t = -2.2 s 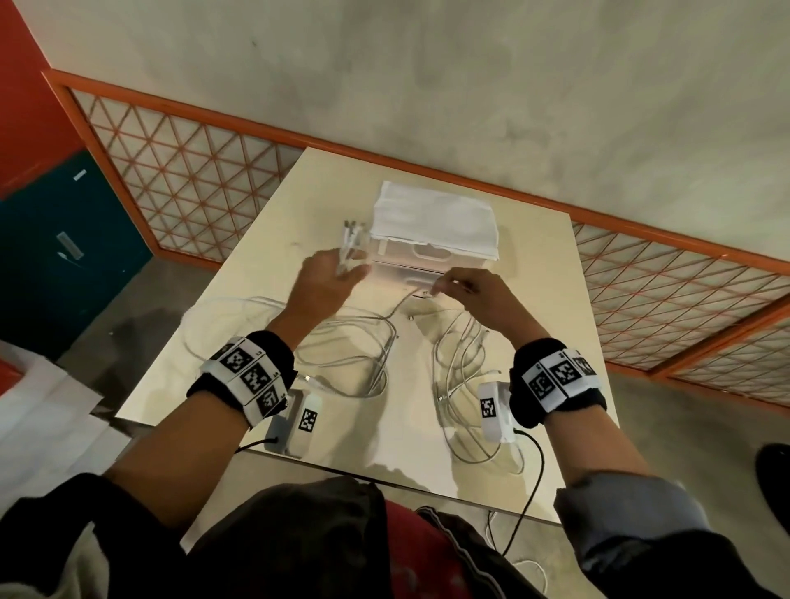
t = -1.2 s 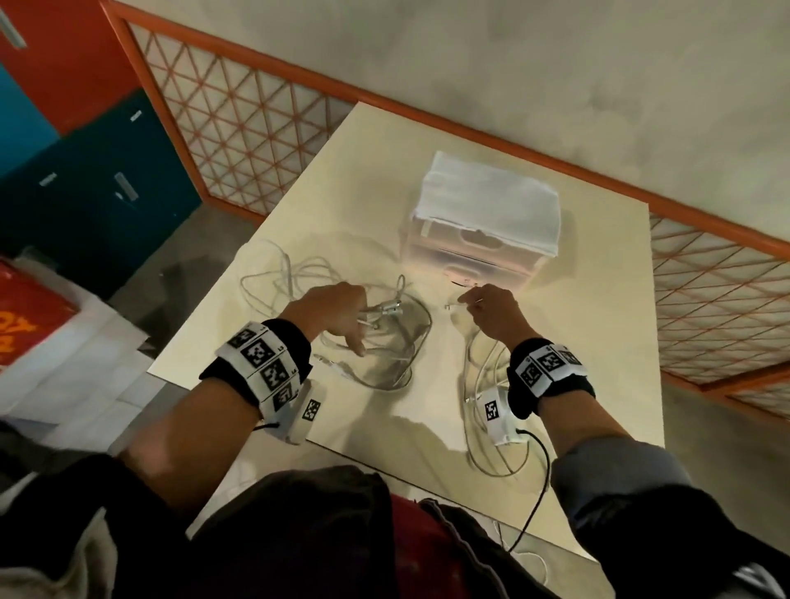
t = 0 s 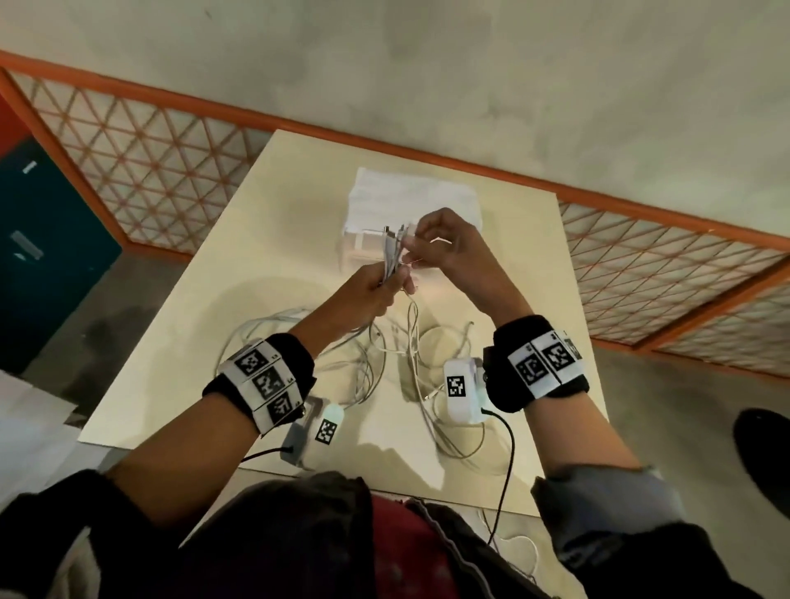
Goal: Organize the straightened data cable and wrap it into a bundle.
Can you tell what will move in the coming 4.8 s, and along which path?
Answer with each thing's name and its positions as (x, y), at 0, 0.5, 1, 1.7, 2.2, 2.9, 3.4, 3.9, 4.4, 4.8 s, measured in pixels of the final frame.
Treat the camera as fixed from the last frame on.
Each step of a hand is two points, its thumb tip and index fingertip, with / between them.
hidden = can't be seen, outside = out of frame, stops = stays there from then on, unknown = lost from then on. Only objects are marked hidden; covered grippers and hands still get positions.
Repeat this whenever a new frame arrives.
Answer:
bunch of white data cables: (374, 336) (354, 329) (373, 349) (340, 344) (353, 340) (337, 344) (352, 347) (378, 361) (376, 370) (383, 381)
left hand: (407, 265)/(412, 292) (317, 192)/(332, 226) (404, 273)/(411, 297) (303, 251)/(301, 243) (374, 240)/(368, 262) (339, 270)/(337, 273) (352, 287)/(356, 307) (407, 286)/(404, 303) (406, 300)/(412, 306) (417, 307)/(422, 327)
right hand: (406, 239)/(417, 231) (424, 320)/(432, 349) (412, 264)/(407, 298) (470, 278)/(460, 287) (409, 261)/(397, 247) (459, 351)/(464, 339) (481, 278)/(471, 283) (417, 290)/(432, 292) (423, 279)/(432, 286) (440, 276)/(435, 288)

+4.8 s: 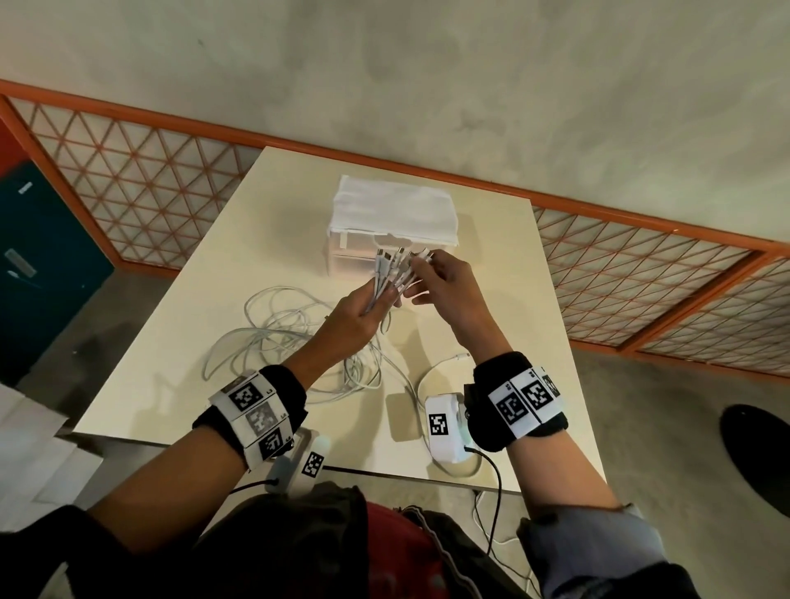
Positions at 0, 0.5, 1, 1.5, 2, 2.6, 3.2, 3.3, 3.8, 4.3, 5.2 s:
bunch of white data cables: (364, 356) (364, 355) (361, 352) (358, 348) (367, 339) (371, 337) (369, 334) (372, 322) (357, 307) (367, 328) (404, 295)
left hand: (393, 287)/(399, 306) (392, 280)/(397, 298) (399, 283)/(399, 300) (390, 271)/(402, 292) (399, 275)/(404, 300) (398, 259)/(409, 290) (394, 249)/(401, 277) (387, 231)/(399, 258) (326, 171)/(340, 209) (388, 298)/(371, 292) (342, 297)/(322, 289)
right hand: (414, 259)/(409, 270) (403, 265)/(400, 276) (406, 264)/(403, 270) (397, 254)/(401, 268) (404, 228)/(397, 252) (410, 235)/(396, 247) (402, 237)/(397, 223) (374, 268)/(388, 235) (371, 308)/(392, 327) (382, 282)/(395, 288) (446, 239)/(457, 269)

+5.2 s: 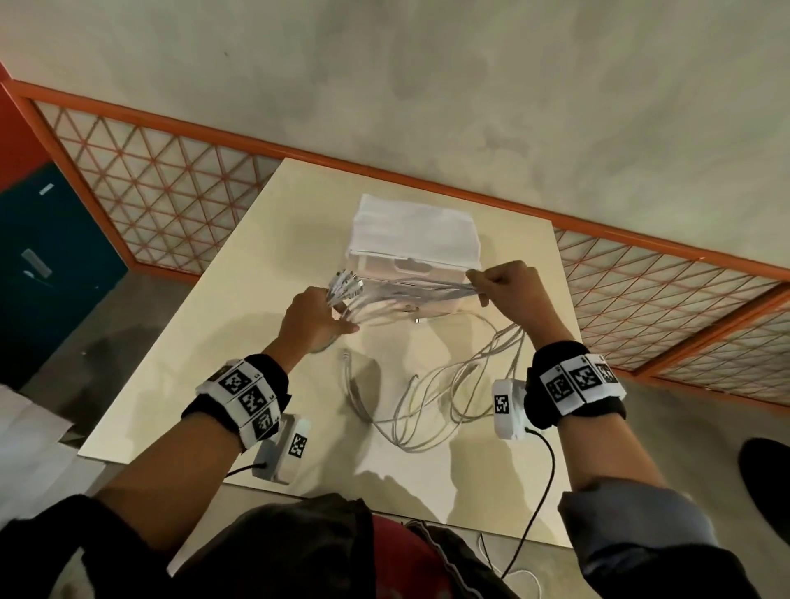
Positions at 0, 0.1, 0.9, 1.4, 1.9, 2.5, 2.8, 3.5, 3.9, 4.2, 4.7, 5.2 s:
bunch of white data cables: (426, 327) (422, 319) (440, 307) (432, 308) (443, 290) (403, 315) (409, 332) (434, 266) (429, 268) (427, 267) (430, 275) (438, 278)
left hand: (361, 326)/(340, 315) (371, 305)/(350, 295) (403, 246)/(395, 265) (407, 230)/(389, 252) (362, 220)/(359, 235) (392, 277)/(392, 279) (429, 285)/(422, 305) (404, 226)/(381, 253) (405, 214)/(379, 249) (402, 206)/(378, 240) (418, 211)/(394, 244) (432, 221)/(404, 252)
right hand: (472, 272)/(484, 304) (468, 284)/(480, 308) (452, 279)/(440, 320) (425, 295)/(426, 298) (455, 319)/(465, 336) (452, 278)/(464, 309) (442, 257)/(443, 301) (455, 345)/(457, 342) (449, 355)/(455, 357) (452, 343)/(464, 374) (468, 351)/(465, 357) (452, 363)/(475, 345)

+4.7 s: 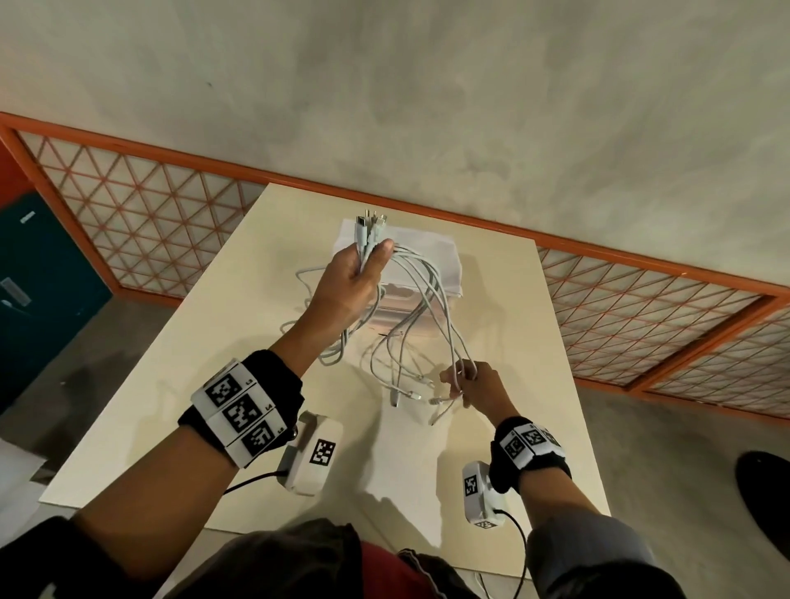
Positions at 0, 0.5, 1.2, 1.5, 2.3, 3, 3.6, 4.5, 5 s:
bunch of white data cables: (407, 303) (411, 308) (434, 291) (429, 328) (415, 377) (441, 380) (409, 382) (390, 379) (383, 376)
left hand: (389, 242)/(366, 275) (404, 251)/(376, 283) (425, 282)/(427, 287) (422, 271)/(426, 294) (356, 288)/(363, 303) (386, 297)/(382, 340) (400, 313)/(399, 339) (415, 341)/(406, 366) (412, 343)/(397, 371)
right hand: (451, 377)/(447, 383) (435, 390)/(459, 369) (460, 284)/(474, 289) (490, 322)/(489, 301) (390, 305)/(393, 338) (426, 285)/(432, 328) (412, 299)/(401, 342) (387, 295)/(400, 329) (380, 293)/(405, 317)

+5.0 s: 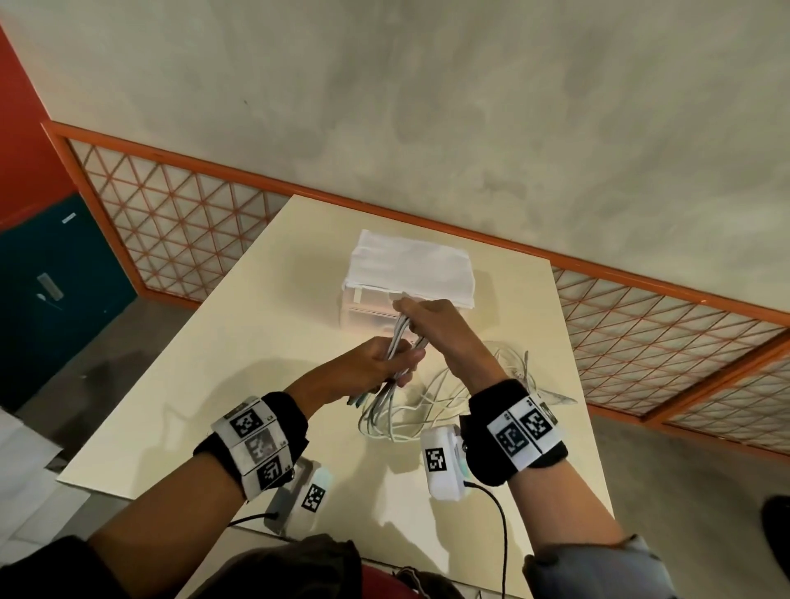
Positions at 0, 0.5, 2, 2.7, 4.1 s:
bunch of white data cables: (393, 377) (376, 321) (366, 349) (391, 339) (410, 355)
left hand: (422, 346)/(407, 372) (357, 274)/(371, 306) (396, 273)/(386, 300) (404, 283)/(397, 317) (413, 293)/(425, 353)
right hand: (395, 296)/(417, 321) (374, 340)/(385, 350) (396, 372)/(410, 386) (403, 327)/(410, 328) (440, 301)/(447, 285)

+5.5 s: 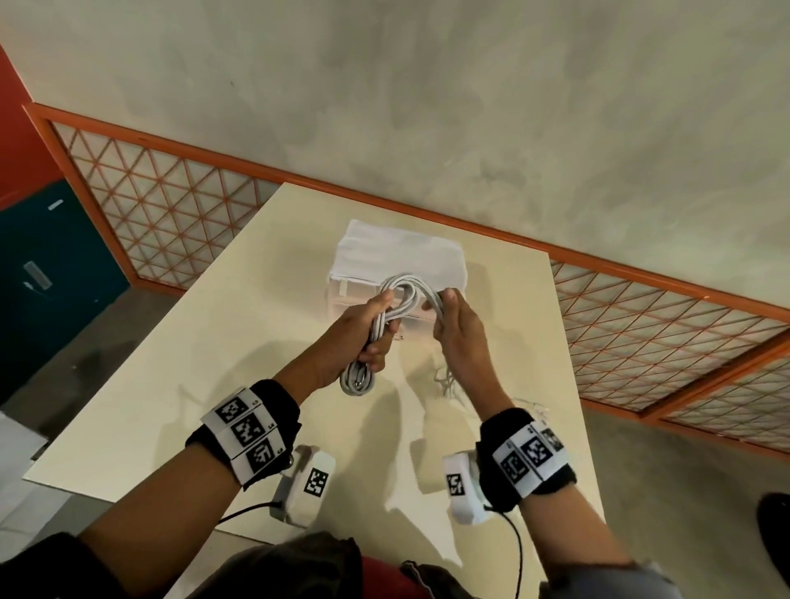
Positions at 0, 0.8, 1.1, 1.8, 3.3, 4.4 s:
bunch of white data cables: (383, 321) (399, 329) (393, 319) (371, 295) (368, 325) (352, 344)
left hand: (395, 289)/(395, 329) (417, 297)/(421, 329) (413, 282)/(418, 311) (377, 261)/(383, 277) (377, 264)/(378, 284) (366, 278)/(368, 300)
right hand: (450, 290)/(430, 314) (421, 278)/(400, 317) (431, 297)/(385, 304) (384, 338)/(377, 292) (412, 374)/(422, 374) (412, 376)/(428, 402)

